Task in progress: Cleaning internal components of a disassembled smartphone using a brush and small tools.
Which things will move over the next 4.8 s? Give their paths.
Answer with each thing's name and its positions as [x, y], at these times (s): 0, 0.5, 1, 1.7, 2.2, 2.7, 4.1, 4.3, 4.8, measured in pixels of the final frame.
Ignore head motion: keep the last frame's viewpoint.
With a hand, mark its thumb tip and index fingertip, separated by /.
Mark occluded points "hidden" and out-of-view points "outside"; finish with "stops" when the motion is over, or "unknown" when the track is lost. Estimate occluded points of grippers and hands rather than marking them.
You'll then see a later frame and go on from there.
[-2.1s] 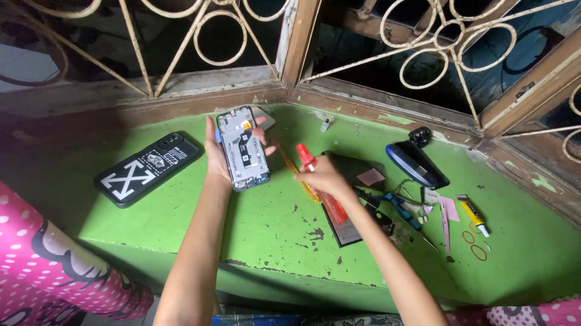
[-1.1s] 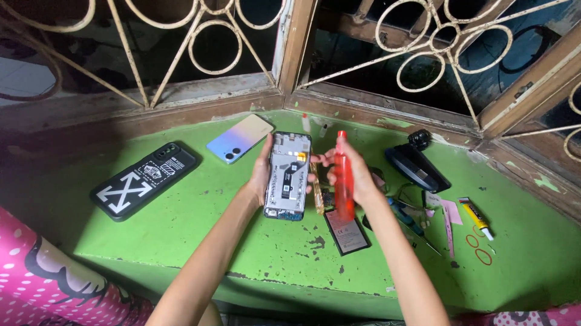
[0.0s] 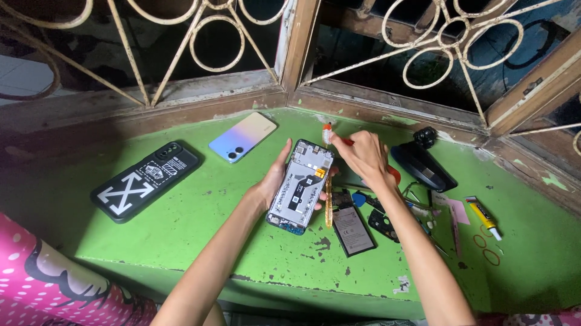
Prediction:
opened smartphone chassis: [300, 187] [300, 188] [298, 186] [295, 178] [293, 177] [307, 185] [320, 185] stops
red spray bottle: [367, 158] [371, 157] [354, 148] [313, 110] stops
orange toothbrush: [329, 177] [330, 178] [326, 177] [322, 168] [320, 168] [338, 156] [378, 169] [379, 168] [381, 165]
left hand: [288, 143]/[329, 169] [293, 147]/[331, 171] [287, 146]/[327, 166] [286, 141]/[316, 147] [285, 141]/[316, 148] [292, 149]/[329, 164] [314, 145]/[348, 159] stops
right hand: [331, 135]/[352, 159] [334, 130]/[353, 155] [340, 112]/[342, 135] [299, 96]/[311, 84] [317, 95]/[347, 75] [350, 171]/[344, 167] [388, 177]/[382, 170] stops

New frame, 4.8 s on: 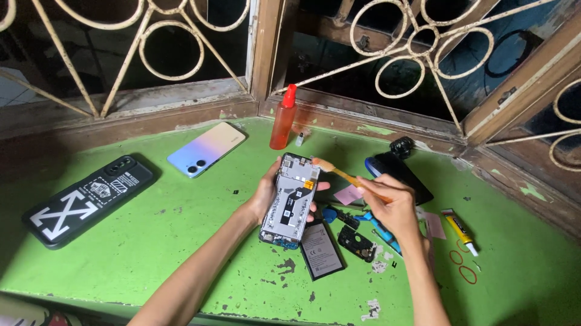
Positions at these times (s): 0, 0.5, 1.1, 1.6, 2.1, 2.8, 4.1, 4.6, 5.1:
orange toothbrush: [350, 179] [350, 179] [353, 178] [344, 177] [339, 177] [341, 177] [337, 176] [334, 179] [326, 183]
left hand: [279, 157]/[318, 170] [281, 158]/[321, 170] [280, 158]/[321, 169] [281, 158]/[320, 169] [278, 155]/[318, 167] [279, 156]/[319, 166] [284, 157]/[323, 172] [286, 158]/[323, 181] [291, 158]/[324, 184]
right hand: [361, 191]/[355, 183] [360, 190]/[354, 182] [360, 189]/[358, 180] [353, 189]/[347, 181] [348, 188]/[345, 180] [349, 188]/[347, 180] [345, 187]/[343, 179] [343, 189]/[341, 181] [336, 192]/[335, 183]

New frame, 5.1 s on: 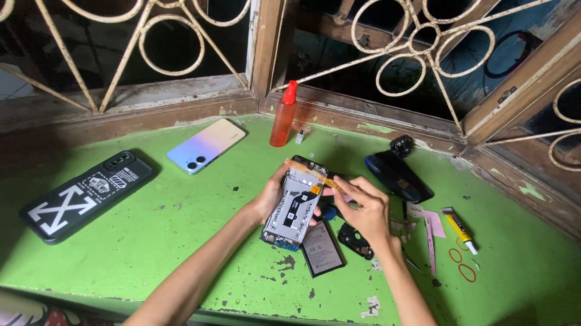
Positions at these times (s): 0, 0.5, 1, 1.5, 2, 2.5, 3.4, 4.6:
orange toothbrush: [325, 180] [327, 180] [332, 183] [333, 189] [346, 190] [356, 186] [345, 186] [338, 189]
right hand: [335, 190]/[334, 181] [341, 191]/[338, 182] [342, 192]/[339, 184] [345, 199]/[340, 191] [359, 199]/[353, 189] [365, 195]/[362, 186] [357, 196]/[352, 187] [352, 198]/[347, 191]

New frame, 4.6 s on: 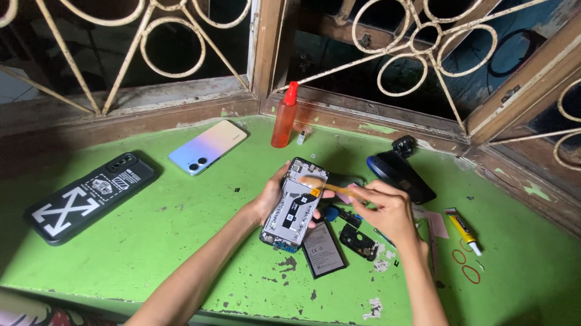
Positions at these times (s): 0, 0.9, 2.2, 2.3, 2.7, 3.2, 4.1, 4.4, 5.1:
opened smartphone chassis: [294, 205] [294, 204] [292, 197] stops
orange toothbrush: [340, 189] [339, 184] [316, 188] [317, 187] [326, 186] [334, 186] [341, 188] [340, 190] [346, 202]
left hand: [291, 161]/[325, 183] [291, 161]/[327, 182] [284, 154]/[321, 172] [284, 155]/[320, 170] [283, 153]/[321, 171] [284, 155]/[321, 174] [279, 148]/[317, 167] [277, 147]/[318, 166] [282, 149]/[318, 167]
right hand: [354, 199]/[349, 192] [352, 197]/[349, 188] [328, 199]/[325, 190] [330, 199]/[328, 190] [337, 195]/[334, 187] [345, 197]/[340, 187] [352, 199]/[348, 190] [351, 200]/[348, 191] [356, 206]/[354, 199]

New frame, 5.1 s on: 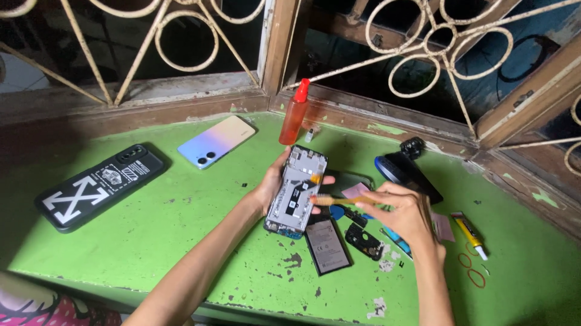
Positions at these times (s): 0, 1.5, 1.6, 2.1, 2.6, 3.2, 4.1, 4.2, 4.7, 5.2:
opened smartphone chassis: [296, 192] [298, 204] [298, 204] [299, 204] [299, 206] [300, 204] [302, 199] [299, 198] [296, 194] [289, 177]
orange toothbrush: [353, 201] [345, 195] [338, 202] [334, 206] [331, 210] [329, 209] [326, 215] [329, 208] [324, 214] [325, 205]
left hand: [290, 146]/[326, 165] [305, 160]/[334, 189] [305, 160]/[332, 192] [306, 161]/[332, 194] [303, 160]/[332, 195] [303, 160]/[332, 194] [304, 154]/[329, 173] [300, 152]/[330, 180] [293, 149]/[327, 176] [264, 138]/[307, 146]
right hand: [363, 205]/[362, 198] [357, 194]/[355, 184] [349, 201]/[346, 191] [344, 204]/[340, 194] [342, 207]/[339, 199] [339, 208]/[341, 202] [337, 213]/[338, 207] [339, 208]/[341, 201] [335, 215]/[338, 209] [334, 206]/[333, 202]

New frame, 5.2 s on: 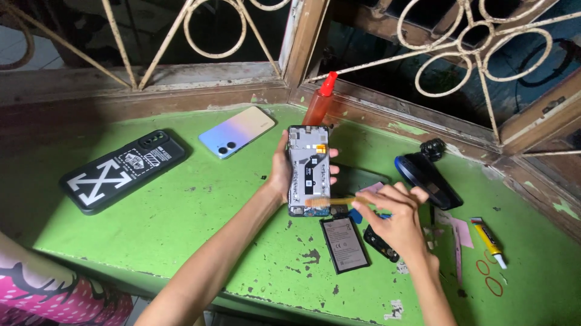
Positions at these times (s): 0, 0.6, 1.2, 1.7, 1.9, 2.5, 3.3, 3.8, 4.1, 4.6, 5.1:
orange toothbrush: [346, 201] [342, 201] [338, 202] [339, 197] [343, 196] [335, 197] [339, 195] [341, 195] [342, 192] [340, 193] [337, 190]
left hand: [287, 130]/[328, 141] [285, 130]/[327, 138] [287, 132]/[329, 140] [289, 133]/[333, 143] [286, 132]/[330, 141] [288, 134]/[330, 143] [287, 134]/[327, 140] [287, 133]/[326, 140] [290, 136]/[329, 142] [298, 138]/[336, 147] [286, 135]/[326, 136]
right hand: [355, 203]/[354, 199] [347, 201]/[348, 198] [344, 203]/[345, 198] [342, 199]/[344, 194] [347, 198]/[349, 191] [343, 200]/[345, 194] [346, 196]/[349, 190] [346, 198]/[350, 193] [348, 194]/[350, 190] [346, 196]/[349, 191] [343, 194]/[346, 193]

